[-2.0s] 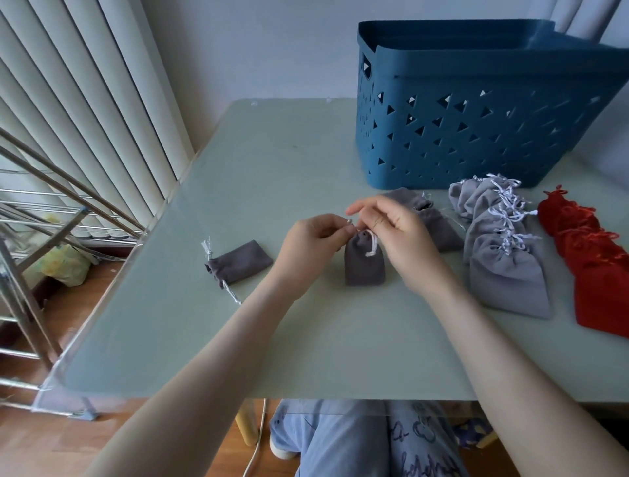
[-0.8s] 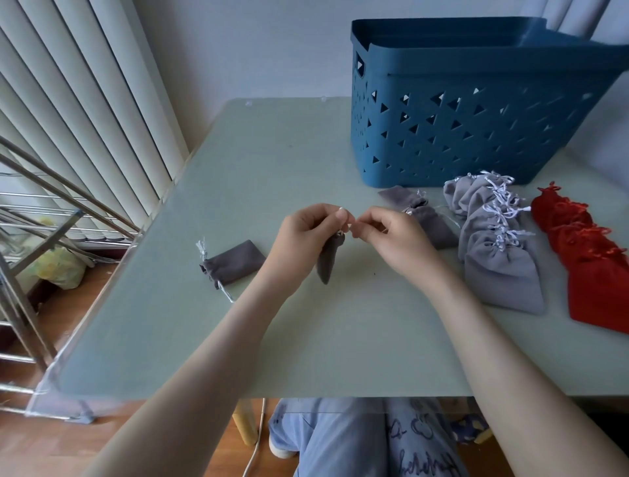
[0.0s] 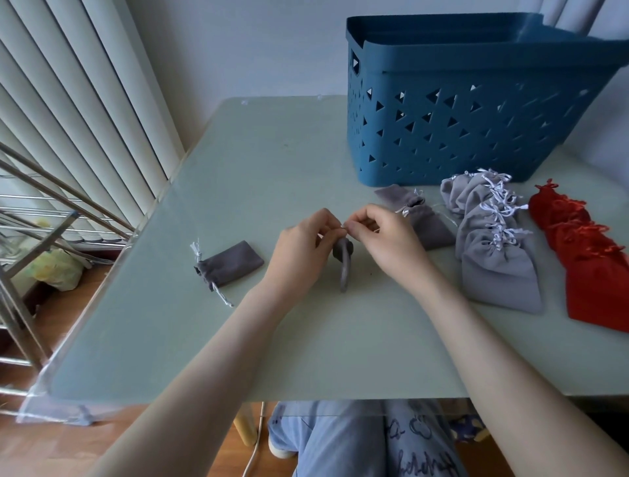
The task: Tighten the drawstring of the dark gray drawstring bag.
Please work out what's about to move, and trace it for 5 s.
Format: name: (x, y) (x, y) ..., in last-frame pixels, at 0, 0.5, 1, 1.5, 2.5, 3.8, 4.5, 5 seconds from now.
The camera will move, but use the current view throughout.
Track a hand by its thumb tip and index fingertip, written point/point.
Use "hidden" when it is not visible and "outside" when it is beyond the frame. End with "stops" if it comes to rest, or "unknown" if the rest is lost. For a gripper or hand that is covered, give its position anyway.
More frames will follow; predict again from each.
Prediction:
small dark gray drawstring bag: (344, 260) (350, 253) (336, 254) (341, 258) (332, 260) (346, 255) (354, 251) (353, 255)
left hand: (339, 228)/(338, 235) (338, 216)/(347, 229) (331, 214)/(337, 206) (332, 218)/(337, 221) (332, 213)/(333, 215) (327, 215)/(334, 217) (337, 216)/(339, 221) (336, 220)/(336, 225)
right hand: (345, 222)/(346, 228) (348, 207)/(347, 222) (341, 217)/(341, 219) (336, 223)/(340, 209) (329, 235)/(345, 237) (343, 219)/(339, 217) (347, 214)/(337, 217) (343, 220)/(337, 222)

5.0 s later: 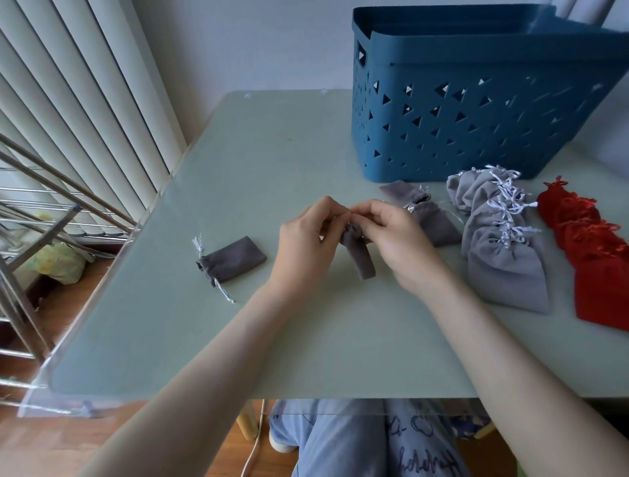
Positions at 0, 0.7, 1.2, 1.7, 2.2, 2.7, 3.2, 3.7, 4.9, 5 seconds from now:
small dark gray drawstring bag: (358, 252) (346, 253) (347, 256) (364, 251) (345, 263) (356, 263) (351, 269) (361, 274) (356, 255) (361, 256)
left hand: (340, 216)/(340, 221) (337, 213)/(342, 219) (337, 214)/(346, 221) (350, 210)/(361, 220) (348, 221)/(354, 226) (339, 233)/(343, 241) (342, 235)/(345, 236) (343, 243)/(346, 248) (335, 220)/(332, 226) (334, 221)/(334, 227)
right hand: (347, 217)/(341, 218) (345, 220)/(345, 216) (343, 225)/(339, 230) (350, 220)/(341, 228) (356, 233)/(350, 234) (346, 231)/(344, 239) (345, 237)/(345, 240) (347, 242)/(350, 245) (351, 216)/(347, 221) (351, 213)/(350, 218)

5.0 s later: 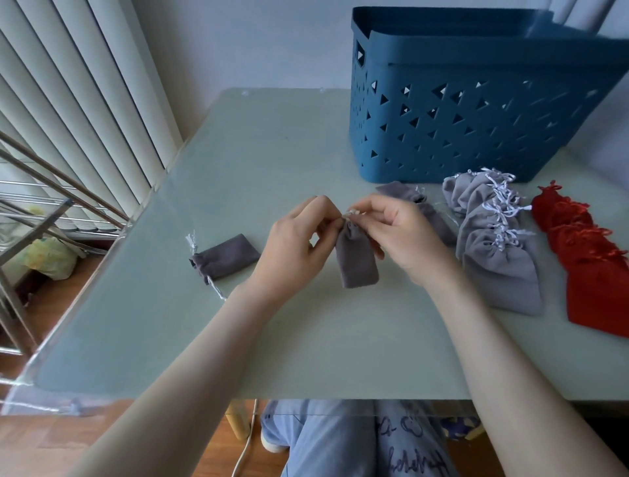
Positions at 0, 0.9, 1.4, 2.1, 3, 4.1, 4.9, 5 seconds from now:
small dark gray drawstring bag: (356, 256) (357, 261) (347, 256) (338, 257) (356, 251) (334, 232) (329, 260) (331, 257)
left hand: (330, 220)/(329, 226) (331, 224)/(328, 229) (334, 218)/(331, 222) (338, 206)/(340, 216) (340, 219)/(341, 230) (319, 192)/(327, 201) (338, 222)/(337, 226) (337, 219)/(337, 222)
right hand: (347, 213)/(345, 217) (347, 217)/(344, 222) (345, 209)/(338, 210) (351, 202)/(351, 220) (342, 209)/(345, 211) (353, 196)/(355, 212) (335, 228)/(345, 254) (336, 222)/(337, 248)

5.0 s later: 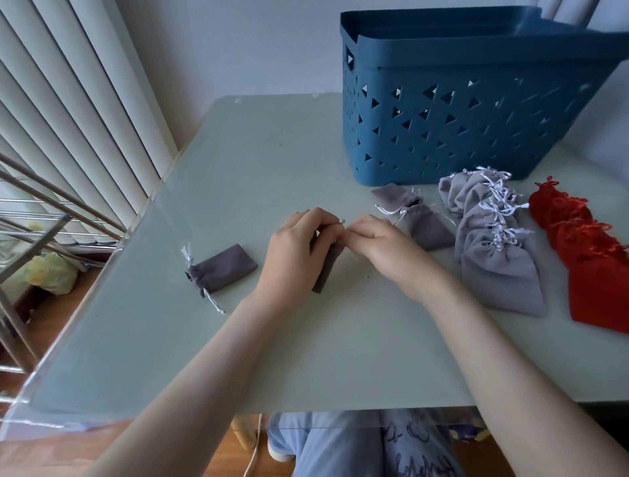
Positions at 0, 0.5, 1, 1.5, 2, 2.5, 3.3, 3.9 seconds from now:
small dark gray drawstring bag: (328, 264) (323, 262) (327, 262) (328, 262) (328, 262) (333, 265) (340, 261) (349, 236)
left hand: (333, 225)/(333, 228) (321, 220)/(327, 213) (322, 221)/(332, 223) (331, 222)/(341, 224) (325, 217)/(332, 227) (329, 226)/(332, 227) (327, 221)/(334, 223) (323, 216)/(337, 217)
right hand: (332, 228)/(333, 255) (341, 224)/(337, 226) (335, 221)/(334, 216) (336, 216)/(338, 216) (331, 224)/(336, 226) (338, 223)/(333, 225) (337, 218)/(335, 221) (341, 231)/(326, 230)

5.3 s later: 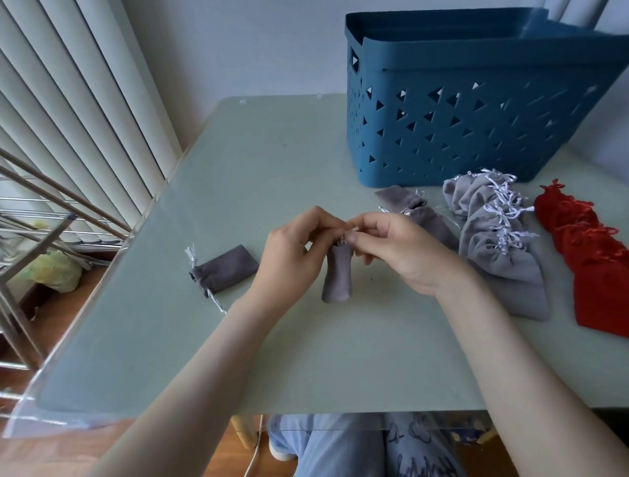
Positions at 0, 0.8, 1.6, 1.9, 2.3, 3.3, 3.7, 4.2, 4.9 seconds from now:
small dark gray drawstring bag: (338, 272) (349, 272) (358, 260) (359, 264) (355, 265) (350, 270) (358, 267) stops
left hand: (337, 227)/(344, 231) (331, 241)/(334, 238) (336, 229)/(334, 233) (339, 235)/(331, 241) (336, 232)/(327, 240) (335, 237)/(330, 239) (337, 233)/(330, 238) (343, 238)/(342, 243) (338, 239)/(332, 245)
right hand: (343, 236)/(336, 237) (340, 235)/(340, 240) (345, 224)/(344, 226) (350, 231)/(344, 233) (351, 229)/(345, 228) (351, 231)/(346, 234) (348, 226)/(345, 234) (349, 236)/(348, 238) (345, 233)/(342, 235)

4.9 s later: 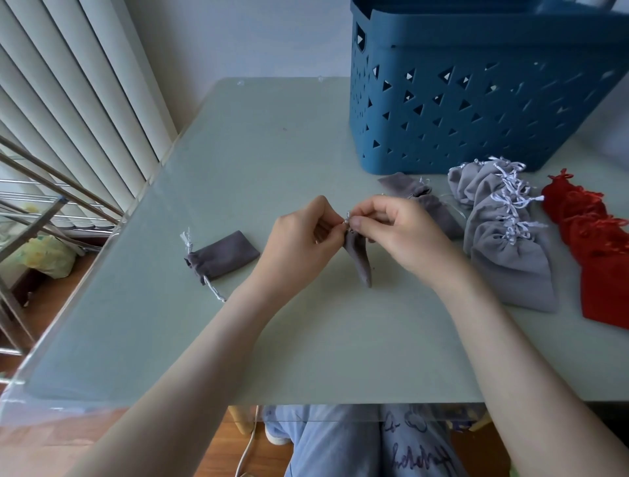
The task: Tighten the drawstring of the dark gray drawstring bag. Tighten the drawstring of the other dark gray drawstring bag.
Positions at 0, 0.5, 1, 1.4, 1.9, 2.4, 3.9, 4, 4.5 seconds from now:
small dark gray drawstring bag: (359, 256) (377, 247) (365, 252) (367, 253) (367, 250) (359, 245) (358, 236) (371, 236) (503, 269)
left hand: (340, 226)/(334, 231) (340, 220)/(330, 227) (335, 224)/(329, 229) (338, 223)/(332, 230) (342, 222)/(339, 223) (319, 231)/(334, 220) (339, 202)/(335, 208) (354, 200)/(345, 209) (463, 229)/(453, 242)
right hand: (347, 220)/(345, 222) (349, 218)/(350, 213) (353, 217)/(351, 218) (354, 215)/(352, 217) (357, 213)/(353, 214) (352, 209)/(350, 212) (354, 200)/(348, 204) (359, 205)/(349, 198) (478, 246)/(482, 240)

